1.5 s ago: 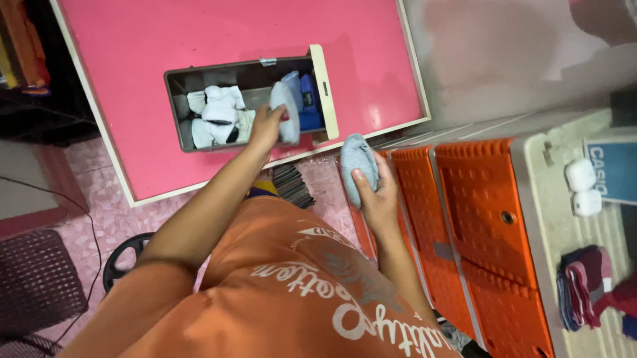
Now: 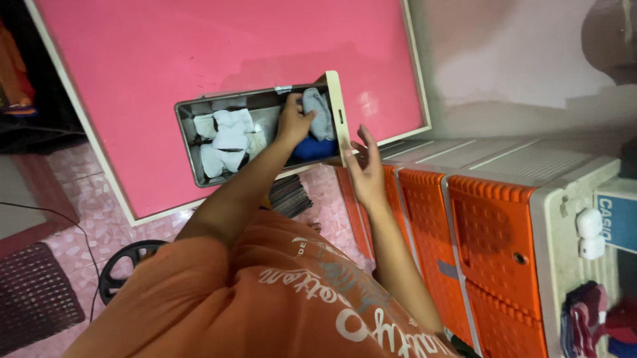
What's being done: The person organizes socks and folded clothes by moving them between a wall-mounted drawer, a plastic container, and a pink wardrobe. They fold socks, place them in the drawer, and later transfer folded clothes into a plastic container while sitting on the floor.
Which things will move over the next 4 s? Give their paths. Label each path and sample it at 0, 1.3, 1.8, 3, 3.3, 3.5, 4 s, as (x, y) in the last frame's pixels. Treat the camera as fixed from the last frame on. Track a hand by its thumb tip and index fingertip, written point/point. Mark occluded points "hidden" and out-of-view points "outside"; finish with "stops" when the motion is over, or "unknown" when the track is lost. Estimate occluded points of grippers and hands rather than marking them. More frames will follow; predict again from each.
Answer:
royal blue rolled garment: (623, 346) (623, 346) (623, 346) outside (455, 277) (380, 222) (326, 147)
red folded garment with black label: (622, 323) (622, 323) (622, 323) (495, 328) (409, 269) (381, 244) (404, 225)
left hand: (315, 112)/(302, 97) (374, 165)/(377, 155) outside outside (450, 313)/(468, 282) (375, 240)/(378, 221) (322, 154)/(317, 138)
right hand: (346, 153)/(363, 127) (404, 230)/(418, 203) outside outside (429, 297)/(431, 278) (395, 266)/(394, 250) (413, 229)/(411, 215)

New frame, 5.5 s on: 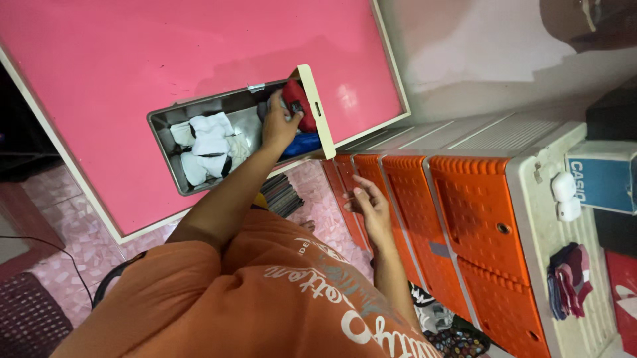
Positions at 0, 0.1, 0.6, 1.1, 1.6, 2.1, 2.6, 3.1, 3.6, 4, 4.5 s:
white folded socks: (211, 132) (211, 132) (211, 132) (211, 132) (211, 132) (211, 132) (211, 132) (211, 132) (222, 124) (246, 120) (248, 116)
left hand: (301, 115)/(281, 91) (299, 115)/(283, 86) (302, 120)/(297, 91) (302, 122)/(292, 92) (346, 180)/(353, 162) (491, 274)/(507, 269) (488, 291)/(518, 279) (318, 229)/(313, 209) (220, 137)/(201, 117) (244, 127)/(234, 126) (225, 134)/(205, 116)
right hand: (359, 190)/(355, 178) (356, 185)/(354, 174) (318, 138)/(327, 112) (310, 141)/(323, 112) (350, 191)/(370, 156) (480, 308)/(523, 297) (483, 313)/(514, 298) (346, 258)/(343, 229) (330, 200)/(327, 174) (344, 178)/(343, 156) (334, 184)/(330, 160)

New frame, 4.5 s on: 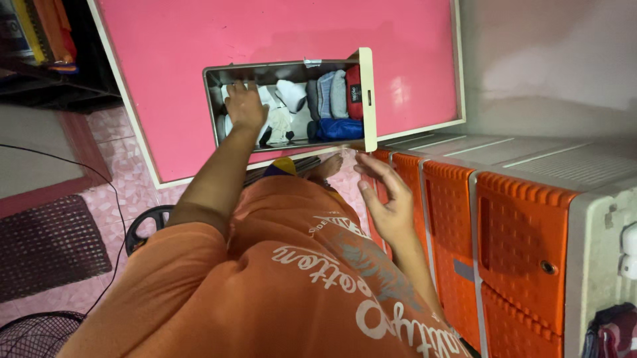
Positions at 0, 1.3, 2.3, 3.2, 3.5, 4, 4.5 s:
small white rolled socks: (229, 92) (243, 92) (253, 98) (266, 89) stops
white sock bundle: hidden hidden (238, 136) (238, 91) (239, 91) (237, 86) (237, 86)
left hand: (266, 108)/(250, 86) (247, 104)/(241, 89) (254, 113)/(245, 87) (258, 120)/(248, 105) (247, 123)/(247, 111) (251, 115)/(255, 109) (267, 126)/(261, 100)
right hand: (360, 182)/(362, 157) (375, 192)/(377, 170) (384, 193)/(384, 171) (377, 194)/(379, 172) (373, 187)/(373, 165) (376, 192)/(377, 169) (376, 197)/(377, 175)

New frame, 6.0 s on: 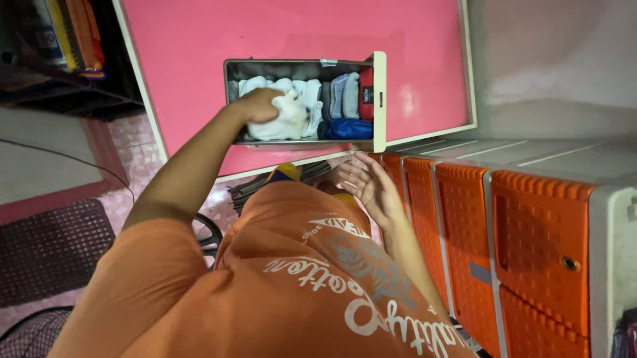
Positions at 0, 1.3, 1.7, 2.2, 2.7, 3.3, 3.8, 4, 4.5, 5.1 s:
stack of folded plaid handkerchiefs: (626, 334) (626, 334) (626, 334) (626, 334) (626, 334) (626, 334) (626, 334) (626, 334) (626, 334) outside
left hand: (265, 110)/(270, 91) (267, 112)/(269, 103) (270, 113)/(269, 104) (267, 109)/(267, 104) (262, 106)/(264, 105) (310, 118)/(312, 111) (307, 118)/(307, 104) (367, 141)/(373, 134) (486, 264)/(502, 260) outside
right hand: (375, 162)/(353, 152) (391, 170)/(381, 161) (389, 171)/(379, 161) (388, 173)/(381, 161) (377, 166)/(369, 155) (375, 170)/(367, 158) (408, 171)/(405, 153) (432, 184)/(436, 164) (504, 283)/(508, 262) outside

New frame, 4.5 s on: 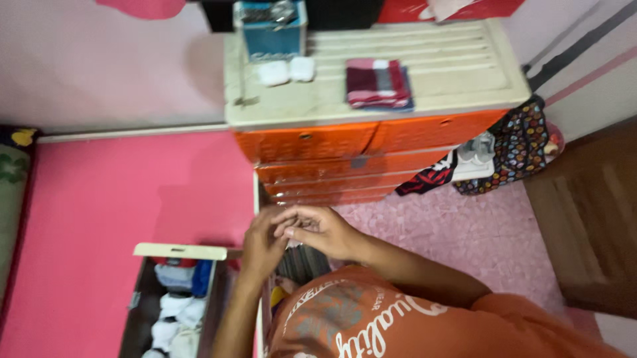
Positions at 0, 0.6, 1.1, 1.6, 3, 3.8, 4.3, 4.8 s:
stack of folded plaid handkerchiefs: (378, 85) (389, 80) (391, 121) (271, 252) (183, 317) stops
left hand: (290, 226)/(289, 210) (390, 86)/(361, 76) (389, 131)/(369, 93) (264, 276)/(246, 272) (224, 329)/(222, 328) (299, 334)/(300, 331) (231, 324)/(232, 321) (220, 304)/(217, 305)
right hand: (289, 232)/(275, 222) (405, 188)/(388, 186) (440, 148)/(393, 140) (279, 253)/(266, 240) (214, 310)/(204, 311) (226, 351)/outside (226, 355)/outside (218, 318)/(217, 325)

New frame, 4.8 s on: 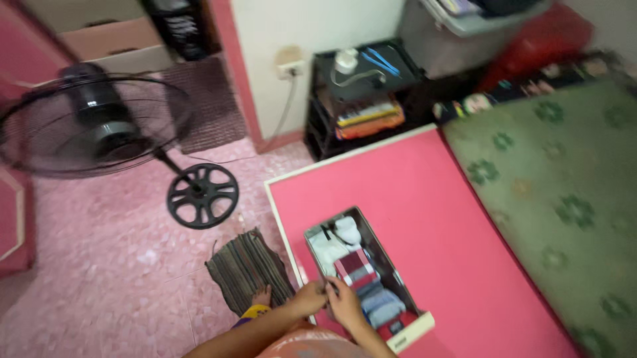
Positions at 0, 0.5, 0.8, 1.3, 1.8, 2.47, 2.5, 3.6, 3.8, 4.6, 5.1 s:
gray plastic drawer with cream front: (365, 278) (353, 258) (327, 213) (234, 209) (87, 325) outside outside outside outside outside outside
left hand: (333, 296)/(335, 291) (336, 286)/(332, 290) (271, 290)/(269, 292) (218, 255)/(216, 257) (80, 352)/(89, 353) outside outside outside outside outside outside
right hand: (329, 287)/(328, 279) (373, 253)/(385, 238) (305, 230)/(310, 212) (198, 236)/(187, 214) (52, 303)/(23, 286) (27, 324)/(12, 302) (26, 319)/(12, 297) outside outside outside outside

